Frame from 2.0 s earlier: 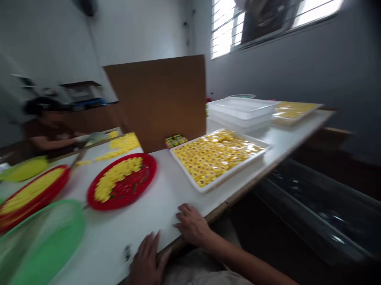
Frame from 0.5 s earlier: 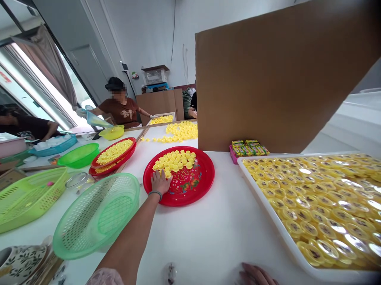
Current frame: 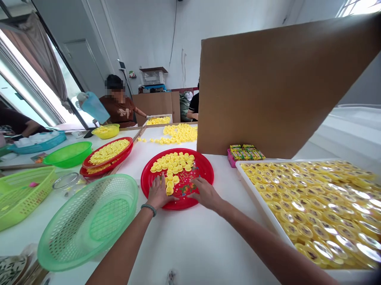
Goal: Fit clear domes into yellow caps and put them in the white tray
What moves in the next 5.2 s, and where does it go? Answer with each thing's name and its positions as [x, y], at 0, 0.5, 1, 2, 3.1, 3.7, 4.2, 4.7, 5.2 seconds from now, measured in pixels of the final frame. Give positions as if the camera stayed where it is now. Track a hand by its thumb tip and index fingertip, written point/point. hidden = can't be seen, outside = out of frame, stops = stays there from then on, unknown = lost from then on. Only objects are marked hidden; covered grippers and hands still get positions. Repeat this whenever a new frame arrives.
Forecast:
bunch of yellow caps: [171, 184] [170, 186] [169, 188] [181, 182] [209, 229] stops
yellow cap: hidden hidden hidden hidden [193, 258] [190, 244] stops
left hand: [176, 196]/[163, 175] [170, 201]/[164, 177] [170, 196]/[165, 179] [178, 190]/[177, 175] [197, 267]/[193, 234] [190, 249]/[192, 240] stops
right hand: [190, 195]/[189, 183] [174, 195]/[170, 175] [177, 197]/[170, 178] [185, 191]/[183, 174] [227, 252]/[222, 223] [220, 220]/[218, 217] [220, 214]/[216, 210] [222, 210]/[219, 212] [223, 215]/[221, 217]

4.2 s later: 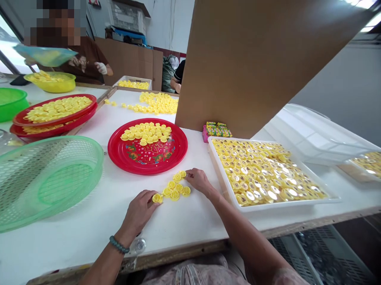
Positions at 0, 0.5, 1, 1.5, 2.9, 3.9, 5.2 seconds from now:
yellow cap: [158, 198] [158, 198] [157, 199] [158, 199] [152, 199] [152, 199] [160, 214]
clear printed dome: hidden hidden hidden hidden [162, 225] [168, 222] [176, 211]
left hand: [158, 201]/[159, 194] [159, 201]/[160, 195] [158, 202]/[159, 195] [159, 202]/[159, 196] [158, 229]/[162, 223] [168, 217]/[165, 208] [159, 218]/[161, 203]
right hand: [187, 177]/[185, 175] [190, 174]/[187, 176] [190, 177]/[188, 179] [190, 179]/[188, 183] [173, 236]/[164, 232] [168, 232]/[167, 220] [172, 219]/[174, 209]

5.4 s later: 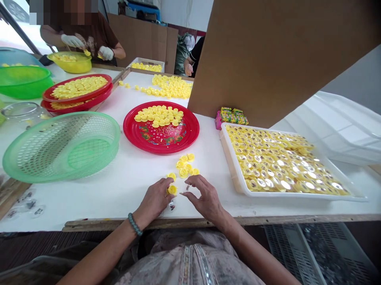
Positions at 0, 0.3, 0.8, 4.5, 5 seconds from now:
yellow cap: [172, 190] [182, 192] [185, 194] hidden hidden
yellow cap: [171, 177] [171, 177] [171, 177] [181, 179] [176, 182]
clear printed dome: [188, 187] [197, 191] [187, 193] hidden hidden
left hand: [171, 193]/[175, 182] [184, 195]/[181, 190] [182, 197]/[187, 190] [178, 181]/[178, 174] [176, 184]/[177, 179]
right hand: [186, 192]/[185, 184] [194, 196]/[193, 187] [190, 199]/[187, 194] unknown

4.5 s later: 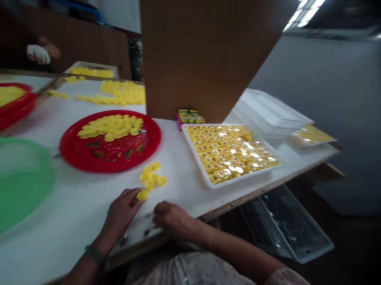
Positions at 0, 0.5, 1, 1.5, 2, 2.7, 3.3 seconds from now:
yellow cap: [143, 195] [139, 200] [138, 202] stops
clear printed dome: hidden hidden [154, 218] [141, 212] [138, 212] [142, 207] [139, 200]
left hand: [140, 198]/[141, 189] [139, 203]/[139, 196] [137, 210]/[138, 197] [138, 214]/[141, 210] [133, 217]/[137, 213] [134, 208]/[134, 209] [134, 200]/[138, 199]

